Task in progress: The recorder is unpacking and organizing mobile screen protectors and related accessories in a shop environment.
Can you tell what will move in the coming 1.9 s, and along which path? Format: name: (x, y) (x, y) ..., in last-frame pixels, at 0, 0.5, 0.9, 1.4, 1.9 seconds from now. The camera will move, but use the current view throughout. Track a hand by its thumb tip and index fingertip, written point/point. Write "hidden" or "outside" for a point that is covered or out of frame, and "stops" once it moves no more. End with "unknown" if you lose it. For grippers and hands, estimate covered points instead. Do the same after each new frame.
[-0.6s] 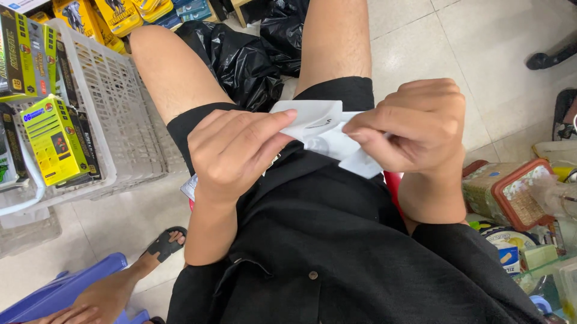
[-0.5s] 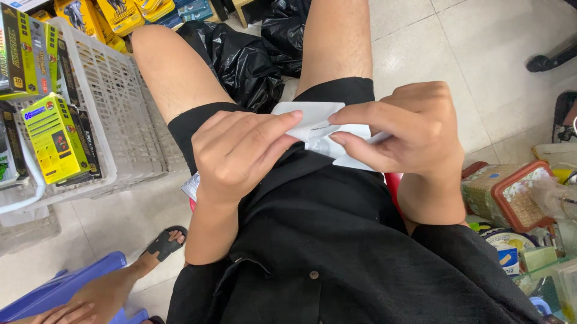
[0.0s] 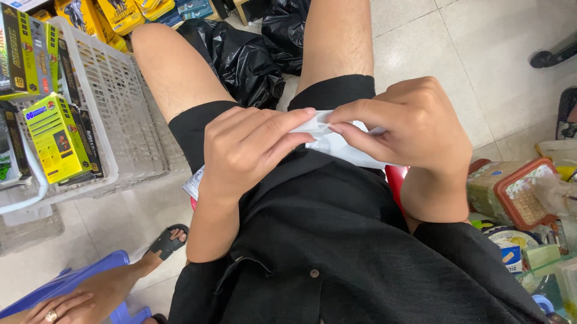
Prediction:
bunch of white wipe packets: (339, 140) (341, 145) (348, 141) (354, 138) (353, 136)
left hand: (313, 137)/(305, 109) (318, 154)/(309, 132) (341, 154)/(344, 129) (345, 163)/(348, 143) (334, 149)/(341, 139)
right hand: (334, 124)/(336, 119) (351, 134)/(352, 127) (353, 115)/(363, 110) (365, 116)/(374, 100) (360, 131)/(370, 123)

